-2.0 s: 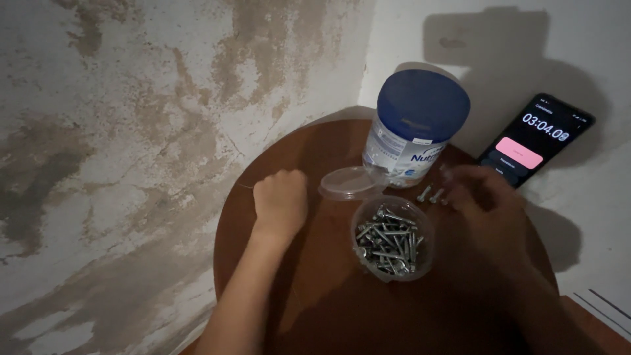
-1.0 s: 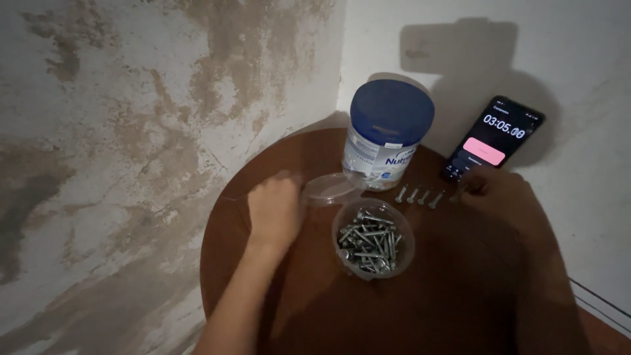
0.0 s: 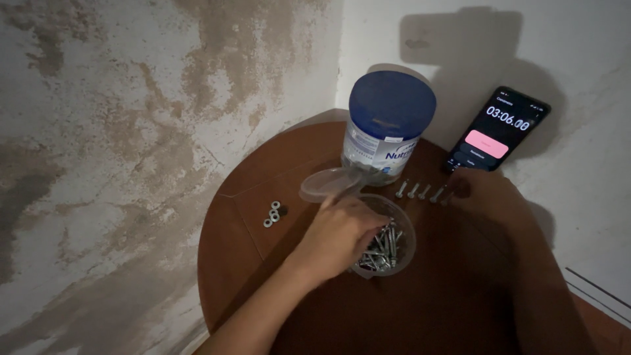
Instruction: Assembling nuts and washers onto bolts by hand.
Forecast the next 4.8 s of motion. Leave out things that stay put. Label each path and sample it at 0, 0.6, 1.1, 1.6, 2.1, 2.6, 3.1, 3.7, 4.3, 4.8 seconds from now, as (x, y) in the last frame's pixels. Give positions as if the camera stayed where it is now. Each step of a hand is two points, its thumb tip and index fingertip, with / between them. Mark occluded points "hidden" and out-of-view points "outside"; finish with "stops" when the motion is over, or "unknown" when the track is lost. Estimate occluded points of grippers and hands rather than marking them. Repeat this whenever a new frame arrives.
long silver bolt with nut: hidden (382, 217) (386, 199) (395, 199) (393, 199) (393, 203) (392, 206) (393, 207) stops
left hand: (380, 237)/(389, 227) (377, 220)/(380, 209) (374, 204)/(370, 194) (377, 203)/(373, 195) (378, 204)/(371, 197) (381, 206)/(375, 200) stops
right hand: (453, 203)/(448, 189) (455, 198)/(454, 164) (405, 211)/(404, 191) (406, 209)/(405, 191) (404, 214)/(402, 187) (408, 207)/(400, 201) (407, 211)/(402, 199) (410, 209)/(406, 200) (414, 206)/(407, 195) (410, 212)/(406, 203)

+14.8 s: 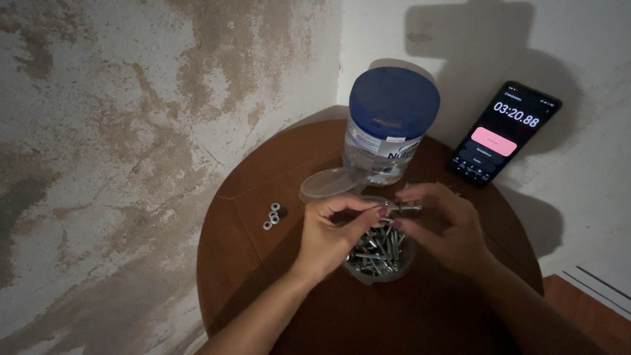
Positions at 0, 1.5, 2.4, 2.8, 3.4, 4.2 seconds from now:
long silver bolt with nut: (402, 207) (404, 213) (401, 209) (387, 215) stops
left hand: (384, 212)/(380, 208) (391, 218)/(385, 214) (390, 213)/(385, 206) (399, 224)/(395, 206) (395, 220)/(392, 202) (394, 219)/(390, 202)
right hand: (403, 222)/(402, 197) (403, 220)/(402, 204) (418, 202)/(402, 213) (413, 207)/(401, 224) (408, 209)/(401, 209) (405, 216)/(401, 208)

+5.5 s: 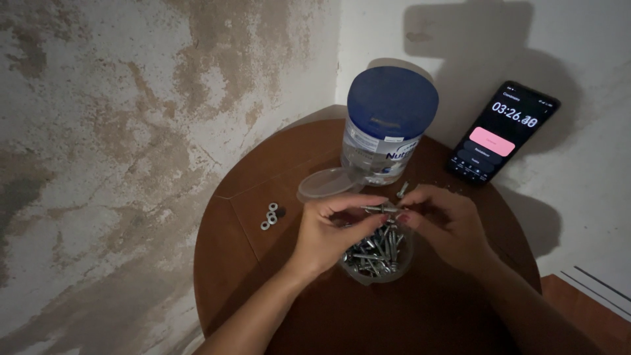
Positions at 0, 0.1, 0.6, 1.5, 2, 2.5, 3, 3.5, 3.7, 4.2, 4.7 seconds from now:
long silver bolt with nut: (385, 209) (382, 209) (386, 209) (384, 208) (384, 208) (384, 208) (385, 205) (369, 201) (367, 195) (433, 179) (374, 172)
left hand: (391, 220)/(386, 197) (392, 221)/(388, 198) (392, 219)/(387, 199) (391, 219)/(387, 198) (392, 219)/(386, 197) (391, 218)/(385, 196) (389, 217)/(383, 197) (373, 210)/(366, 192) (368, 205)/(365, 187) (434, 189)/(431, 169) (377, 180)/(370, 163)
right hand: (406, 211)/(401, 209) (408, 209)/(400, 210) (405, 213)/(399, 204) (410, 203)/(397, 216) (408, 207)/(396, 214) (409, 205)/(397, 209) (428, 187)/(412, 188) (491, 172)/(467, 174) (487, 171)/(462, 176) (489, 209)/(472, 213) (514, 173)/(489, 185)

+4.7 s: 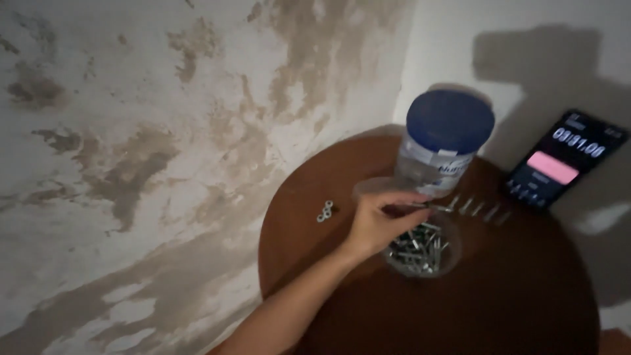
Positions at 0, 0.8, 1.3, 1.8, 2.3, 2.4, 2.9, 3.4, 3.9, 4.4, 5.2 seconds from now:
long silver bolt with nut: (430, 206) (432, 237) stops
left hand: (432, 213)/(427, 198) (430, 244)/(432, 226) (429, 241)/(431, 226) (427, 242)/(429, 225) stops
right hand: (561, 223)/(536, 231) (453, 232)/(450, 262) (452, 238)/(446, 249) (455, 239)/(445, 254) (450, 244)/(442, 236) (456, 241)/(443, 236) (450, 244)/(447, 232) (453, 242)/(443, 240) (455, 240)/(445, 247) (453, 240)/(444, 235) (454, 240)/(445, 248)

